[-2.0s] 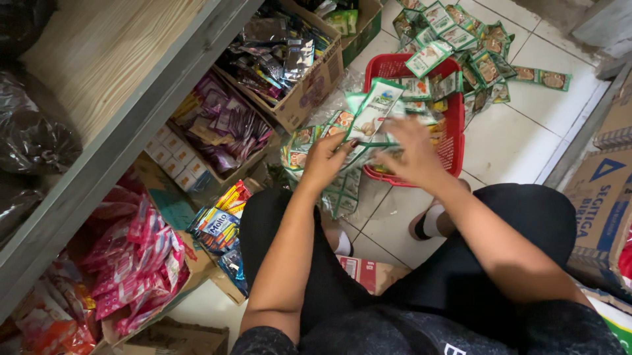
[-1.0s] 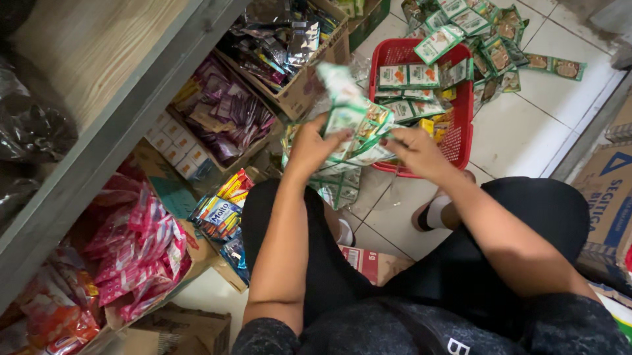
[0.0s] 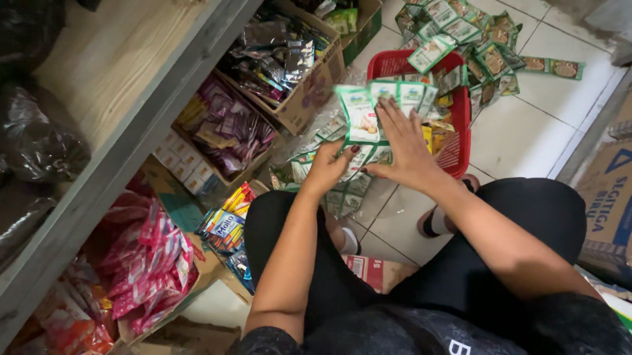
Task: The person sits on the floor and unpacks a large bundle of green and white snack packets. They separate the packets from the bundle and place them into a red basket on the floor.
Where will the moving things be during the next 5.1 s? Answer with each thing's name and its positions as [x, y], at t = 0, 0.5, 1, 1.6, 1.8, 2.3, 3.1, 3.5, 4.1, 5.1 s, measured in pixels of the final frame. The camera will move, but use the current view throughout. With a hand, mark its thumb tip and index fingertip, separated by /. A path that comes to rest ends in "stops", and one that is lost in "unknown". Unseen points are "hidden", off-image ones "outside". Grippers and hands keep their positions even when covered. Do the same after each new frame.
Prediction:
sheet of green and white sachets: [373, 128] [376, 184] [386, 187] [401, 186] [402, 178] [374, 169] [386, 176] [388, 167] [379, 148] [374, 159]
strip of green and white sachets: hidden hidden hidden hidden hidden hidden [316, 125] [355, 134] [347, 136] [309, 127]
left hand: [356, 149]/[359, 149] [358, 146]/[356, 144] [355, 140]/[357, 139] [363, 164]/[353, 138] [350, 142]/[347, 141] [353, 142]/[350, 136] [319, 126]/[320, 120] [362, 161]/[358, 145] [362, 151]/[357, 145] [310, 119]/[306, 112]
right hand: [368, 170]/[380, 109] [371, 170]/[370, 161] [372, 181]/[368, 167] [399, 166]/[393, 154] [404, 140]/[405, 122] [363, 171]/[370, 157] [388, 139]/[398, 147] [416, 133]/[417, 132] [365, 171]/[370, 159] [387, 145]/[391, 145]

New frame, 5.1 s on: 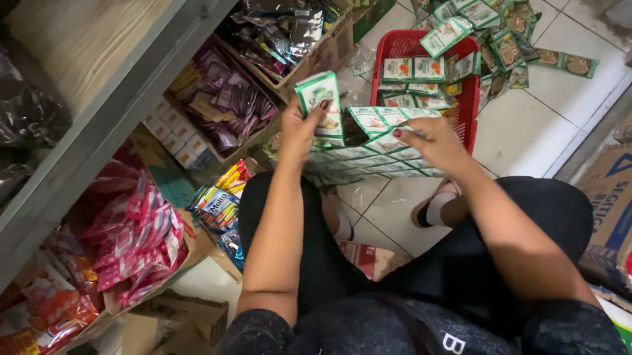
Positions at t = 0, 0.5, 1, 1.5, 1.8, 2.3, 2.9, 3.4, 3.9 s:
sheet of green and white sachets: [383, 148] [388, 168] [397, 163] [397, 160] [393, 169] [395, 161] [390, 159] [386, 158] [394, 175]
strip of green and white sachets: [321, 108] [361, 41] [441, 24] [509, 10] stops
left hand: [321, 101]/[317, 93] [310, 62]/[306, 39] unknown
right hand: [398, 135]/[402, 136] [437, 191]/[432, 188] [405, 204]/[408, 200] [401, 204]/[397, 203] [401, 213]/[405, 209] [423, 202]/[414, 199] [439, 97]/[453, 62] [420, 111]/[415, 111] [421, 110]/[418, 113]

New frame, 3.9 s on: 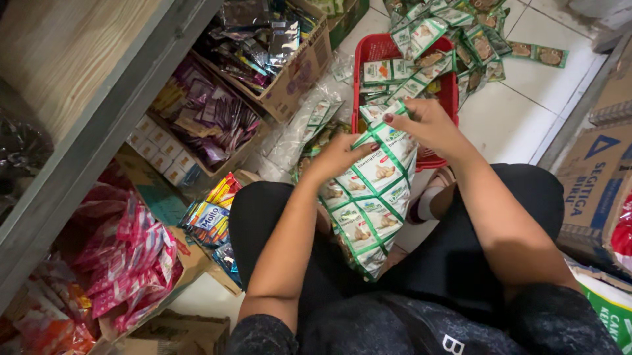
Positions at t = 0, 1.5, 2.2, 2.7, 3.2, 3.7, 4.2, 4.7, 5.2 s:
sheet of green and white sachets: [370, 187] [351, 130] [345, 139] [350, 155] [341, 154] [334, 151] [338, 149] [362, 146] [341, 149]
left hand: [375, 148]/[375, 149] [300, 120]/[301, 106] [287, 114]/[289, 104] [298, 120]/[303, 112] [287, 113]/[290, 104] [266, 114]/[275, 104] [269, 111]/[275, 101] [317, 127]/[320, 110] [300, 114]/[302, 102]
right hand: [390, 122]/[388, 125] [422, 103]/[417, 93] [423, 91]/[420, 82] [422, 97]/[419, 93] [420, 100]/[420, 83] [402, 129]/[395, 112] [409, 118]/[402, 104] [444, 84]/[443, 76] [415, 115]/[412, 98]

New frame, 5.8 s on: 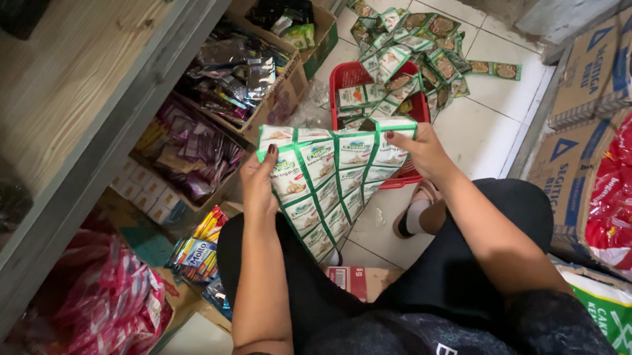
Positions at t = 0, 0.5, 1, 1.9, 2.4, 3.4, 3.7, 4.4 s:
sheet of green and white sachets: [326, 179] [324, 177] [324, 177] [333, 170] [316, 170] [304, 158] [301, 149] [300, 155]
left hand: [274, 150]/[277, 141] [267, 148]/[271, 140] [265, 156]/[266, 139] [278, 155]/[281, 144] [266, 155]/[270, 145] [237, 175]/[245, 141] [254, 168]/[246, 139] [245, 172]/[236, 146]
right hand: [389, 138]/[381, 133] [386, 128]/[381, 124] [381, 147]/[374, 139] [400, 123]/[396, 120] [381, 166]/[370, 137] [379, 155]/[372, 148] [365, 142]/[361, 129] [354, 171]/[355, 149]

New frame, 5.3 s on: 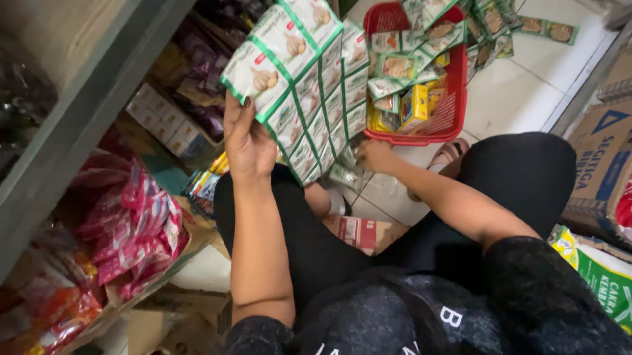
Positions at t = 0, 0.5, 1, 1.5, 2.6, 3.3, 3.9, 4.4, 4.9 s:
sheet of green and white sachets: [304, 89] [264, 84] [285, 86] [327, 85] [340, 91] [350, 127] [351, 108] [342, 99] [333, 106]
strip of green and white sachets: hidden hidden hidden hidden hidden hidden hidden [415, 99] [397, 94]
red plastic basket: [415, 74] [415, 74] [415, 74] [419, 66] [426, 61] stops
left hand: [250, 103]/[240, 70] [164, 121]/[172, 77] [234, 94]/[219, 57] [277, 85]/[271, 57] [282, 92]/[286, 65] [277, 96]/[286, 83] [287, 111]/[286, 85] [280, 94]/[283, 85] [270, 93]/[272, 77]
right hand: [360, 164]/[361, 160] [385, 152]/[391, 144] [403, 137]/[405, 132] [390, 130]/[397, 135] [382, 111]/[384, 78] [422, 80]/[413, 85] [428, 79]/[416, 71] [438, 60]/[432, 58] [406, 94]/[400, 86]

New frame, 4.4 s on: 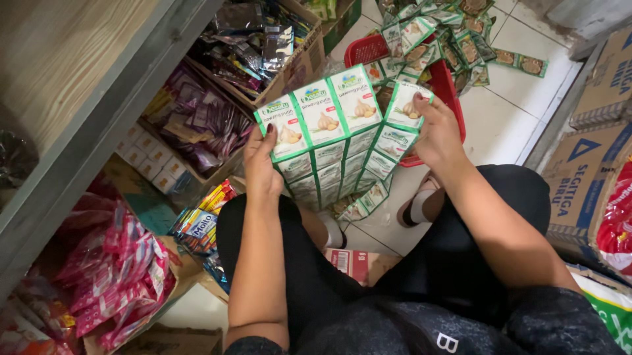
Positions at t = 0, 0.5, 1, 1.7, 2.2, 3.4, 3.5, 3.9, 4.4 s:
sheet of green and white sachets: [331, 133] [322, 139] [342, 148] [336, 148] [331, 141] [330, 133] [334, 128] [325, 124] [312, 120]
strip of green and white sachets: [397, 133] [381, 128] [400, 125] [397, 125] [382, 143] [401, 131] [407, 124] [395, 134] [399, 127]
left hand: [273, 129]/[275, 120] [263, 128]/[265, 113] [292, 134]/[296, 128] [280, 135]/[286, 132] [279, 133]/[284, 121] [280, 133]/[284, 120] [282, 138]/[288, 124] [278, 130]/[285, 117] [267, 128]/[274, 116]
right hand: [416, 99]/[410, 98] [389, 128]/[383, 121] [403, 111]/[395, 109] [400, 123]/[397, 112] [384, 137]/[381, 132] [411, 105]/[404, 99] [416, 114]/[408, 101] [396, 125]/[391, 117] [408, 110]/[404, 105]

